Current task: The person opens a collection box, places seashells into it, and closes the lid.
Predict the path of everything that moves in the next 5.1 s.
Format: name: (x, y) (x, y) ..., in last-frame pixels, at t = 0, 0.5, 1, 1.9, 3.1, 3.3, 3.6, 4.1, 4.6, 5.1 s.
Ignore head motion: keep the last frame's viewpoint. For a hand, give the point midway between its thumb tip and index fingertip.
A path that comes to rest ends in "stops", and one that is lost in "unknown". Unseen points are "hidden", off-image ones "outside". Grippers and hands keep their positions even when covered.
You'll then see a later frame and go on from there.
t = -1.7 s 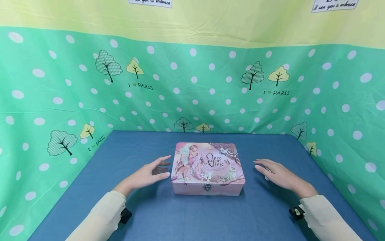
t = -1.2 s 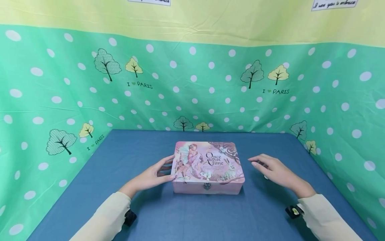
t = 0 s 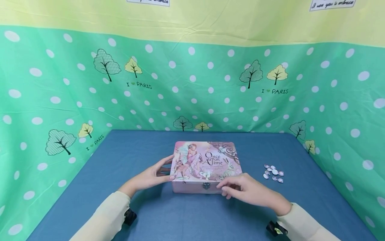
pink illustrated tin box with hinged lid: (207, 167) (207, 167) (207, 167) (207, 167) (207, 167) (207, 166) (207, 167) (207, 166) (206, 163) (207, 159)
left hand: (170, 167) (170, 167) (170, 167) (170, 166) (168, 156) (168, 154) (169, 150) (169, 142) (169, 137) (168, 131)
right hand: (218, 191) (208, 200) (204, 197) (203, 196) (203, 180) (206, 179) (215, 170) (236, 154) (238, 143) (235, 136)

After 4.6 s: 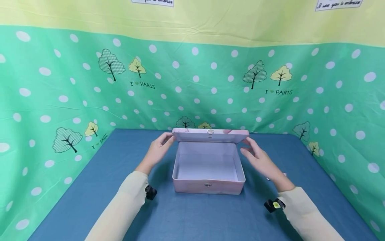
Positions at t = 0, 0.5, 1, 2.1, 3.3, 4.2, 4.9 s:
left hand: (172, 136) (171, 131) (174, 128) (177, 129) (178, 131) (177, 135) (175, 146)
right hand: (241, 143) (238, 137) (235, 135) (230, 134) (229, 139) (233, 142) (234, 147)

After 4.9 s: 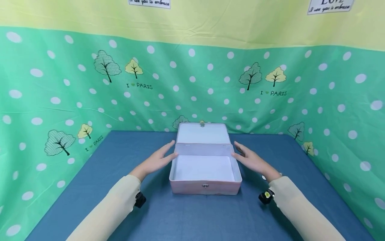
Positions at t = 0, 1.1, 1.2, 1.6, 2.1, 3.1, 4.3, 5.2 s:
small white seashell: hidden hidden hidden (273, 174) (273, 173) (266, 164) (219, 147) (192, 156)
left hand: (172, 147) (173, 165) (174, 165) unknown
right hand: (232, 147) (250, 158) (253, 159) (264, 167) (270, 175) (263, 164) (215, 149) (188, 157)

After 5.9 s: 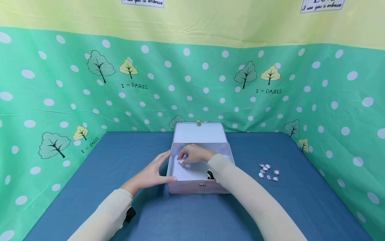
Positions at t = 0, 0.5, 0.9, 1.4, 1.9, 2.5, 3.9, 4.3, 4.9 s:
small purple-gray seashell: (262, 165) (262, 165) (262, 165) (262, 165) (262, 165) (262, 165) (262, 165) (260, 162) (250, 152)
right hand: (176, 164) (178, 161) (184, 156) (199, 155) (221, 152) (248, 155) (258, 166) (257, 163) (246, 153)

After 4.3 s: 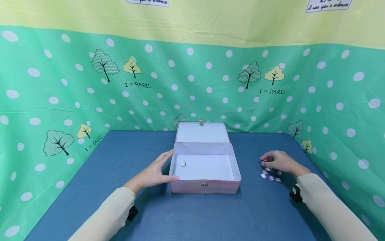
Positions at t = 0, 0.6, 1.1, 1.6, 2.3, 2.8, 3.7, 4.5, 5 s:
small purple-gray seashell: (263, 163) (253, 153) (237, 148) (222, 145) (203, 146) (194, 152) (190, 162) (189, 165) (189, 165)
right hand: (260, 163) (249, 153) (233, 148) (218, 146) (198, 148) (189, 154) (186, 163) (192, 156) (201, 150)

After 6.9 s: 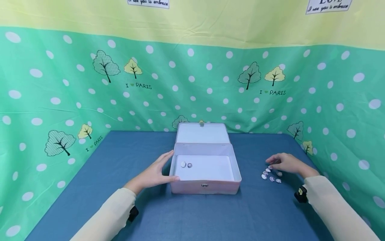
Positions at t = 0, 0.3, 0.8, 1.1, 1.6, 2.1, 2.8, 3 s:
small pinkish-white seashell: (271, 167) (271, 167) (271, 168) (271, 168) (271, 165) (267, 157) (246, 148) (239, 145)
right hand: (267, 167) (269, 170) (269, 170) (269, 170) (270, 168) (265, 159) (244, 150) (237, 148)

